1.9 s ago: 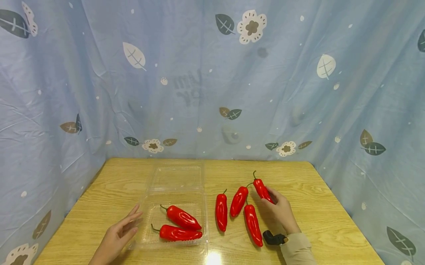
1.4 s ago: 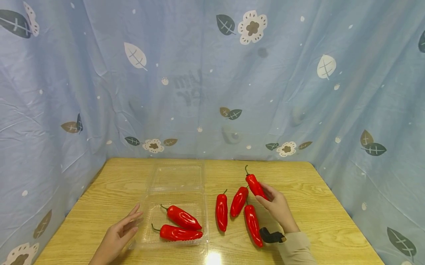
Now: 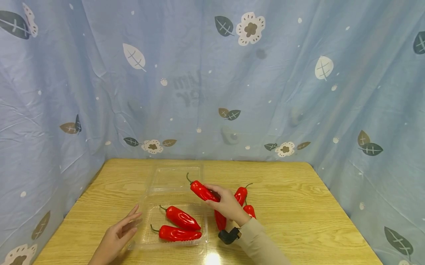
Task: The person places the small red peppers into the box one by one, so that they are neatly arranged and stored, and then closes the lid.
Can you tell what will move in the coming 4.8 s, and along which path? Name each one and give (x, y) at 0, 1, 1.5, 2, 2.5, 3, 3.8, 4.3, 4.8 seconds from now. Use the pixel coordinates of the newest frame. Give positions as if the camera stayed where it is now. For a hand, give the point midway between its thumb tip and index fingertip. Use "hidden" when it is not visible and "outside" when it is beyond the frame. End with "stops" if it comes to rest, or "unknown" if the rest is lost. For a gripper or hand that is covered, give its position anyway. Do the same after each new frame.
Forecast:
small red pepper: (203, 192) (187, 199) (182, 200) (181, 202) (180, 204) (179, 206) (180, 207) stops
right hand: (204, 194) (188, 201) (182, 202) (181, 204) (180, 205) (181, 208) (181, 205) (187, 197) (198, 195)

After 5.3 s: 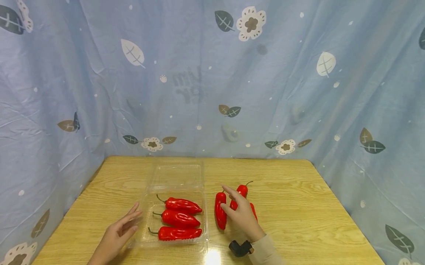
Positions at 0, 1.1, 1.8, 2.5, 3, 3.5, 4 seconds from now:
right hand: (222, 196) (251, 207) (251, 214) (255, 215) (259, 215) stops

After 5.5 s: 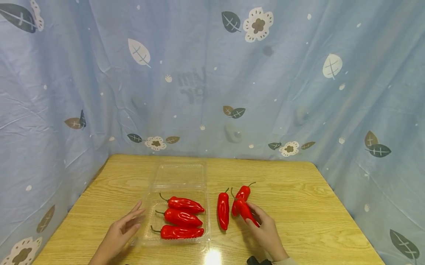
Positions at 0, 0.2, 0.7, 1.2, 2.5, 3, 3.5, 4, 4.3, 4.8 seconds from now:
small red pepper: (246, 213) (242, 211) (227, 206) (212, 204) (179, 218) (177, 225) (178, 225) (179, 222) (180, 220) (184, 220)
right hand: (247, 212) (243, 211) (227, 205) (212, 203) (178, 220) (175, 226) (174, 227) (176, 224) (177, 220) (193, 207)

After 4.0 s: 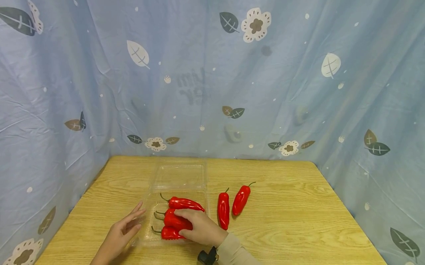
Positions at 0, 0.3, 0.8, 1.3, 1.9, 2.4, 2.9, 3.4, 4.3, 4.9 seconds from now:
small red pepper: (241, 200) (241, 200) (241, 200) (241, 200) (241, 200) (240, 198) (243, 197) (246, 196) (249, 194) (248, 190)
right hand: (176, 224) (177, 220) (193, 207) (216, 199) (240, 193) (241, 196) (242, 196) (248, 198) (252, 196) (250, 192)

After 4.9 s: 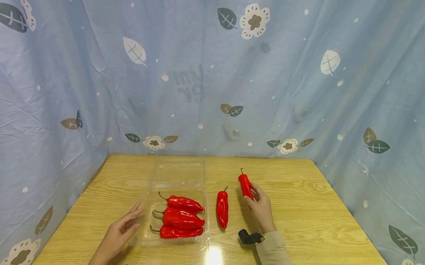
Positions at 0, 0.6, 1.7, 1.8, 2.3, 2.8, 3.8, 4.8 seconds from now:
small red pepper: (246, 188) (244, 188) (235, 189) (234, 190) (225, 192) (210, 195) (189, 198) (181, 205)
right hand: (249, 190) (246, 190) (239, 192) (237, 193) (228, 195) (213, 198) (190, 200) (181, 208)

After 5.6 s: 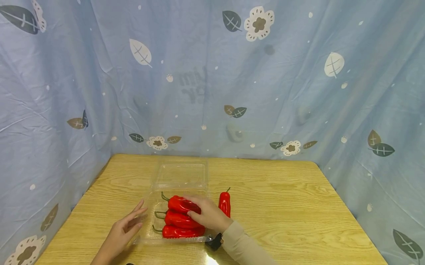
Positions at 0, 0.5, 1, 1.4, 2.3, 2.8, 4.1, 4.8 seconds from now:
small red pepper: (224, 205) (224, 205) (224, 205) (224, 211) (226, 205) (226, 204) (228, 197) (220, 191)
right hand: (185, 205) (205, 197) (225, 201) (228, 203) (226, 206) (228, 206) (233, 200) (226, 195)

